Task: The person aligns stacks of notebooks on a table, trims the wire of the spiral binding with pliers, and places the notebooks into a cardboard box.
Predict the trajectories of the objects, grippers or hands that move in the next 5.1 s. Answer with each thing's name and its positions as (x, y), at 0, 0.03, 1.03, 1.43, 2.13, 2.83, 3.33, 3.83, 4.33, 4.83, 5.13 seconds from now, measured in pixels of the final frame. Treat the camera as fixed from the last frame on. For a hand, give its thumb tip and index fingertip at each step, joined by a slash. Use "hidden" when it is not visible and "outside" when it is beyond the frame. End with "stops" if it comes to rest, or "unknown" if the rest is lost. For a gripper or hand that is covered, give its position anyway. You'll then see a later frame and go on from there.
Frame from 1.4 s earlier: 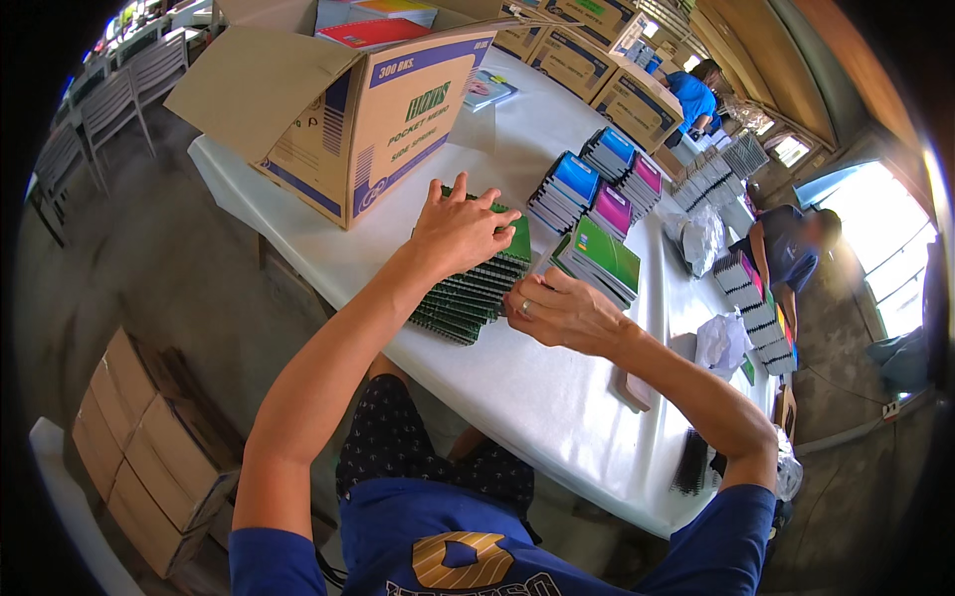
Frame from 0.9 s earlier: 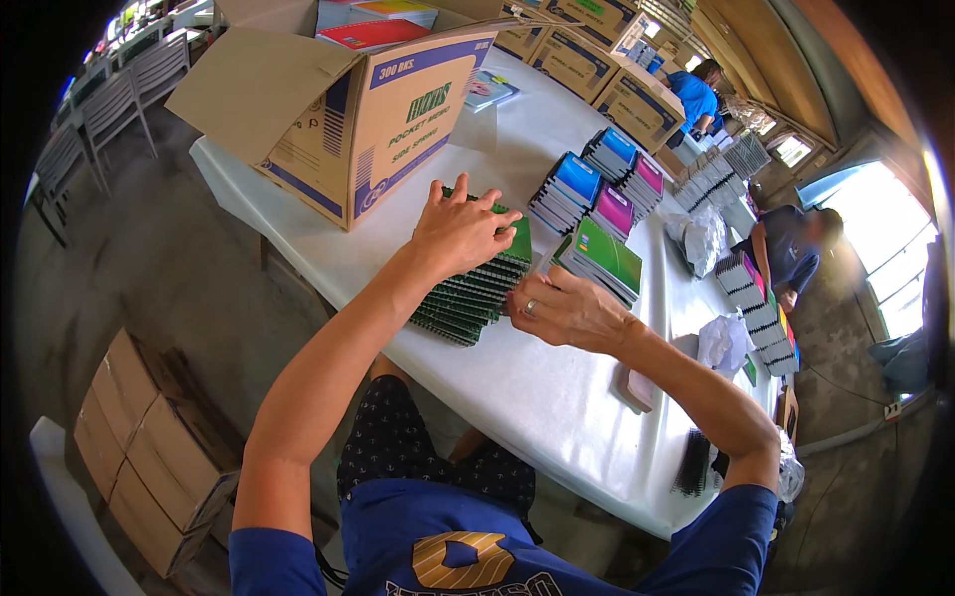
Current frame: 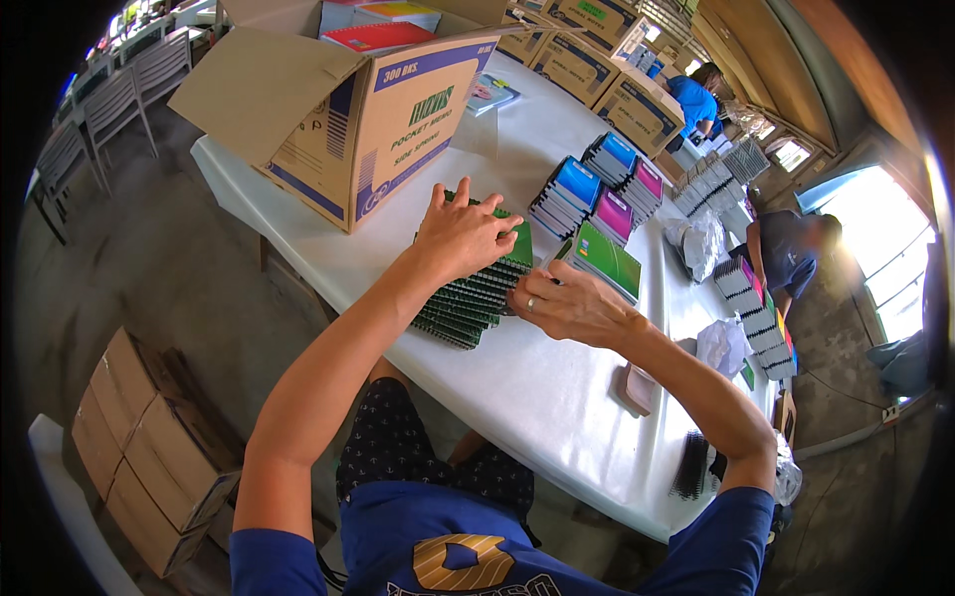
right hand: (543, 305)/(524, 296) (541, 307)/(529, 298) (550, 301)/(528, 300) (561, 308)/(543, 292) (548, 303)/(538, 293) (561, 286)/(542, 282) (578, 275)/(551, 272) (578, 289)/(566, 272) (568, 286)/(555, 273) (582, 261)/(553, 258) (583, 284)/(574, 266)

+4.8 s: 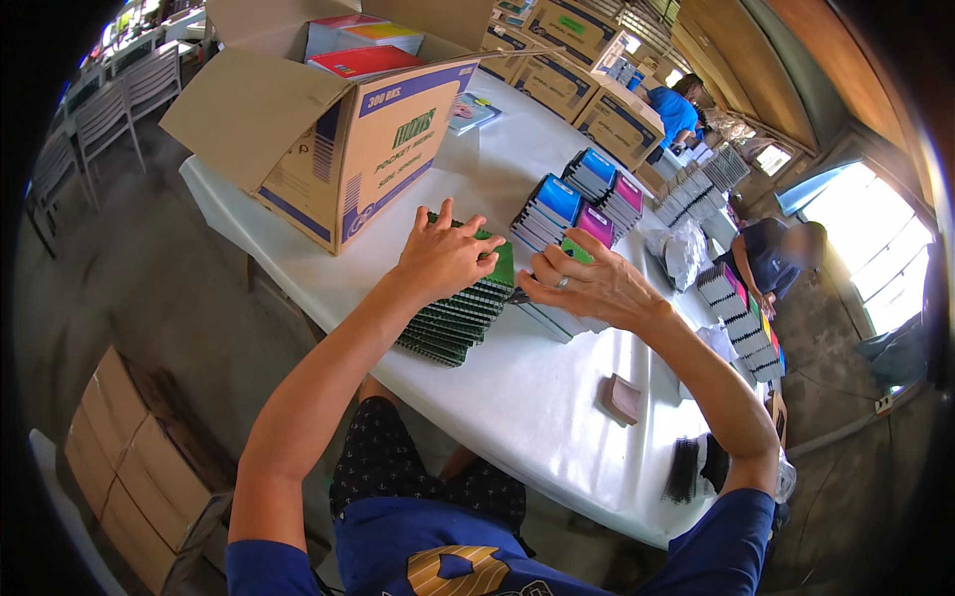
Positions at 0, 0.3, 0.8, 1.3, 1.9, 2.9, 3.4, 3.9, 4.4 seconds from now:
stack of green spiral notebooks with white barcode label: (458, 297) (457, 297) (457, 296) (457, 297) (459, 292) (446, 286) (465, 290) (480, 288) (471, 293)
blue-handled pliers: (531, 292) (533, 294) (534, 289) (535, 288) (540, 405) stops
left hand: (488, 256)/(497, 240) (488, 256)/(495, 240) (488, 258)/(497, 241) (489, 260)/(498, 242) (488, 254)/(493, 216) (406, 236)/(430, 262) (431, 245)/(463, 261) (437, 227)/(453, 251) (472, 239)/(457, 261)
right hand: (562, 277)/(534, 276) (563, 299)/(554, 283) (567, 280)/(537, 274) (566, 288)/(543, 270) (542, 379)/(555, 354) (495, 239)/(457, 273) (534, 266)/(464, 289) (536, 262)/(500, 263) (456, 369)/(450, 353)

